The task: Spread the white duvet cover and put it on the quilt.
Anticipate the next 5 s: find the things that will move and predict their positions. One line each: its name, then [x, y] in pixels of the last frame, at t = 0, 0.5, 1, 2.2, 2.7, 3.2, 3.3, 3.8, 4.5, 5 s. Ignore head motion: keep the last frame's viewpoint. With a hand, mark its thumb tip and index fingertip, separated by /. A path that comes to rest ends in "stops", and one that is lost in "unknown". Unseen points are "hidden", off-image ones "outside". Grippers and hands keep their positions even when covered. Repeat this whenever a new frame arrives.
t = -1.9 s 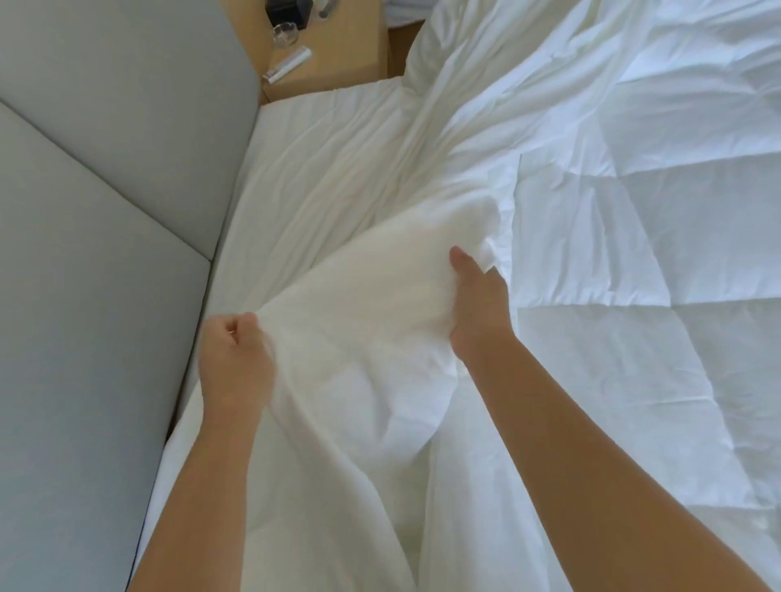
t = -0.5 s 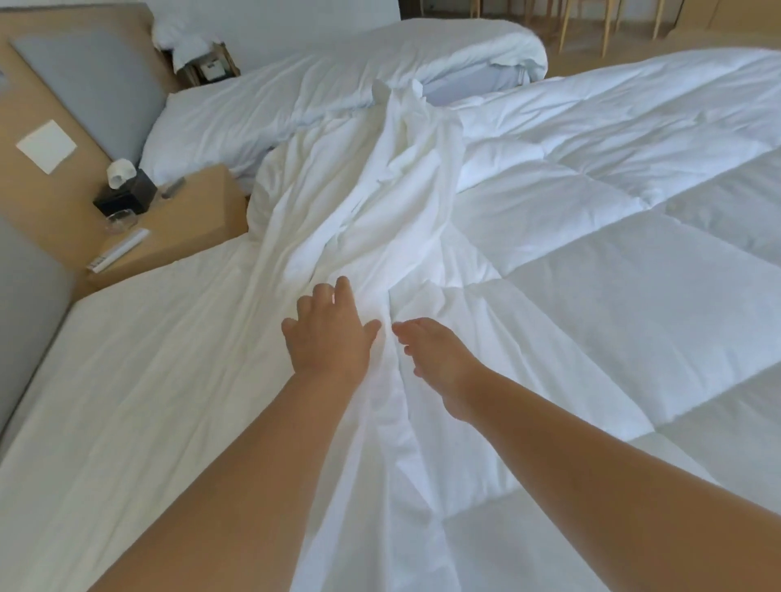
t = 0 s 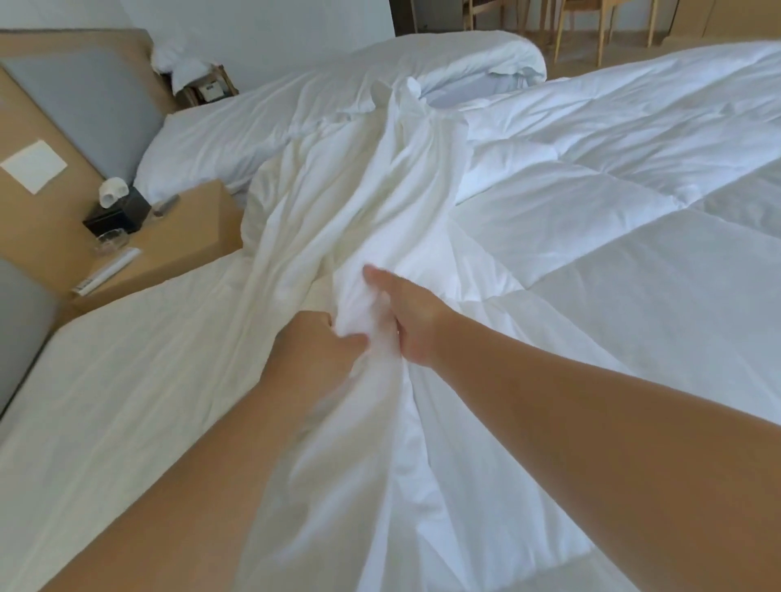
white duvet cover: [342, 287] [335, 284] [297, 301] [274, 342] [249, 387] outside outside hidden hidden hidden
left hand: [370, 331]/[350, 346] [332, 297]/[339, 310] [189, 322]/[181, 308] [177, 304]/[168, 287] [215, 452]/[204, 477] [117, 548]/outside outside unknown
right hand: [357, 276]/[351, 290] [321, 244]/[296, 263] [285, 380]/[291, 386] [369, 355]/[358, 345] outside unknown

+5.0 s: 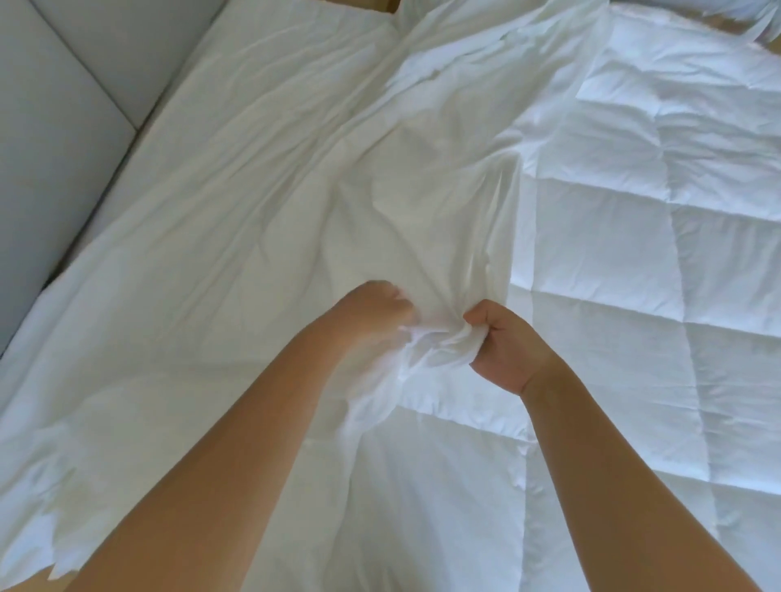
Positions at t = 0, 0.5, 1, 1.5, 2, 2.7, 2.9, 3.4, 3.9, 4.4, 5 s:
white duvet cover: [336, 232] [312, 234] [296, 247] [297, 246] [313, 254] [281, 247] [302, 248] [290, 242] [302, 254] [292, 258] [295, 267]
left hand: [405, 316]/[400, 327] [452, 271]/[452, 286] [378, 319]/[368, 370] [445, 270]/[417, 285] [397, 340]/[384, 395] [393, 228]/[395, 249] [394, 298]/[386, 353] [441, 231]/[422, 244] [398, 369]/[372, 403] [443, 261]/[424, 274] [387, 308]/[391, 357]
right hand: [460, 320]/[427, 304] [424, 311]/[405, 302] [391, 279]/[392, 302] [393, 314]/[375, 312] [429, 279]/[407, 291] [391, 307]/[371, 287] [415, 285]/[400, 279] [371, 325]/[358, 310] [414, 314]/[398, 313] [393, 336]/[379, 317] [391, 314]/[374, 324]

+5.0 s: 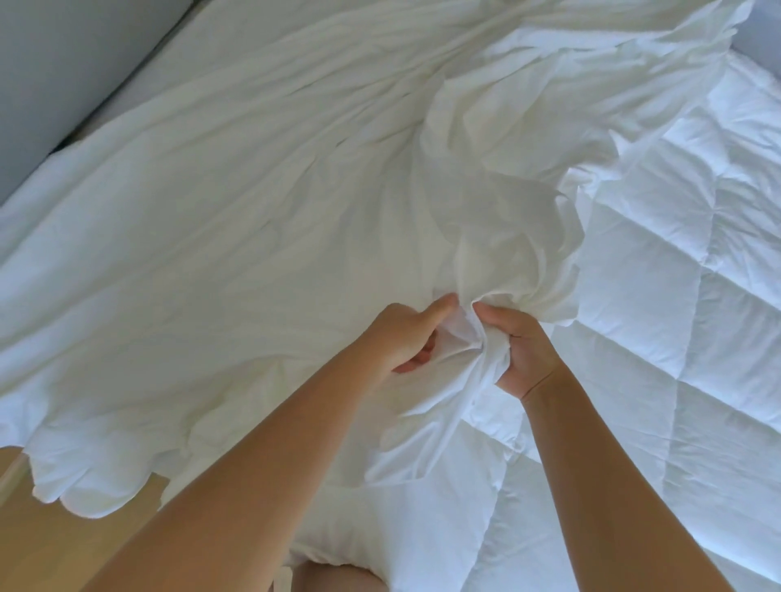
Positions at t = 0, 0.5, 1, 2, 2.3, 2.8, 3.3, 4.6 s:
white duvet cover: [372, 226] [368, 213] [361, 221] [378, 227] [377, 222] [385, 232] [394, 221] [374, 232]
left hand: [452, 297]/[438, 345] [548, 266]/[530, 279] [444, 302]/[435, 325] [469, 257]/[472, 275] [532, 232]/[522, 257] [434, 301]/[436, 315] [504, 249]/[481, 286] [419, 311]/[421, 322]
right hand: [466, 308]/[440, 311] [437, 311]/[425, 304] [442, 324]/[423, 311] [438, 325]/[427, 301] [463, 311]/[456, 297] [456, 325]/[436, 311] [482, 324]/[471, 298] [450, 337]/[430, 319]

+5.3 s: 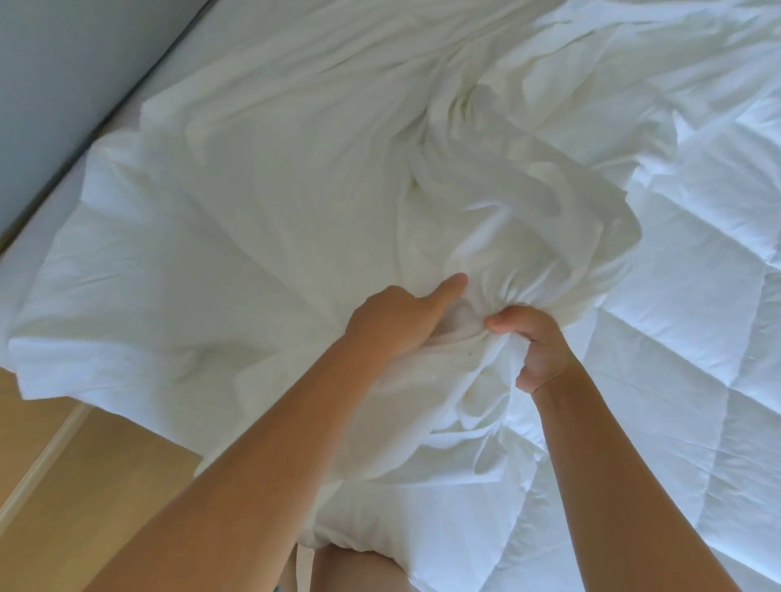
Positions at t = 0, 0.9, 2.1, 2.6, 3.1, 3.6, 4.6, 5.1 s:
white duvet cover: [403, 214] [379, 194] [373, 196] [369, 176] [402, 186] [398, 176] [445, 177] [451, 178]
left hand: [464, 281]/[420, 330] [456, 291]/[399, 267] [440, 251]/[418, 270] [522, 189]/[493, 218] [446, 271]/[429, 299] [504, 237]/[517, 256] [467, 236]/[448, 265] [442, 208]/[442, 216]
right hand: [481, 328]/[456, 307] [442, 280]/[424, 278] [461, 296]/[438, 264] [433, 265]/[416, 241] [451, 317]/[428, 296] [447, 284]/[439, 271] [448, 295]/[439, 278] [440, 282]/[429, 265]

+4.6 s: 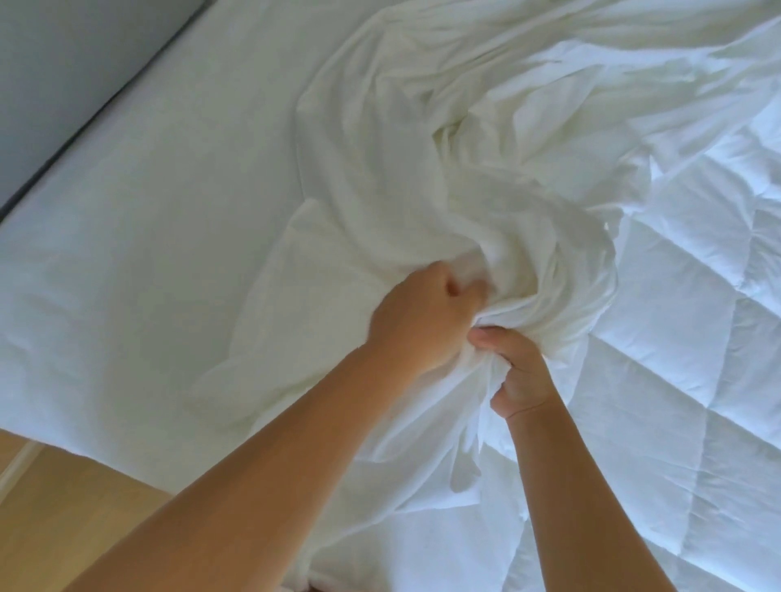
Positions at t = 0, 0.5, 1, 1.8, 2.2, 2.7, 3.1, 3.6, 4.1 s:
white duvet cover: [464, 220] [468, 220] [469, 223] [486, 219] [483, 225] [488, 221] [491, 201] [485, 219] [502, 240]
left hand: [485, 281]/[465, 310] [455, 247]/[452, 252] [487, 240]/[466, 245] [516, 207]/[488, 245] [462, 248]/[460, 270] [520, 238]/[488, 258] [536, 222]/[529, 247] [500, 271]/[456, 286] [559, 174]/[511, 200]
right hand: [464, 340]/[457, 325] [458, 329]/[450, 314] [499, 319]/[481, 284] [479, 348]/[462, 337] [476, 346]/[458, 322] [481, 357]/[458, 325] [494, 345]/[472, 309] [468, 328]/[449, 297] [491, 349]/[465, 334]

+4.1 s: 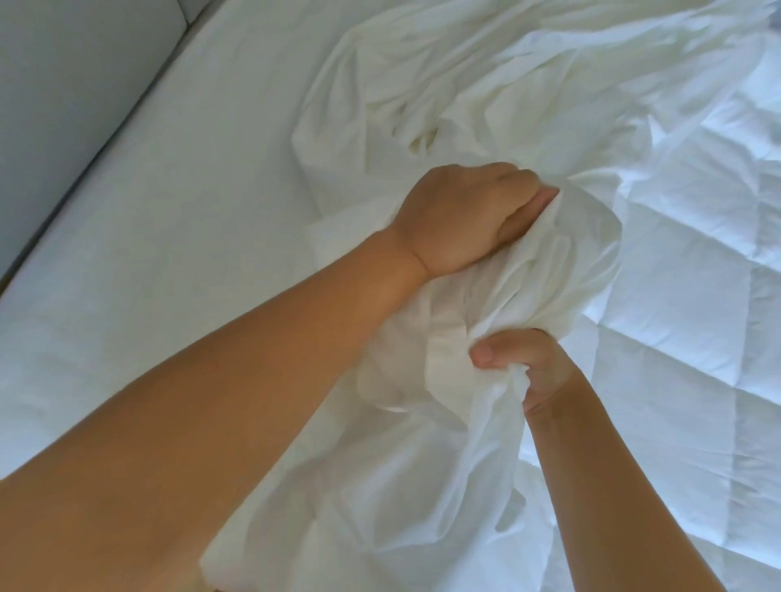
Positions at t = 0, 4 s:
white duvet cover: [482, 256] [350, 228]
left hand: [532, 183]/[488, 212] [360, 300]/[366, 256]
right hand: [483, 369]/[456, 356] [329, 353]/[352, 348]

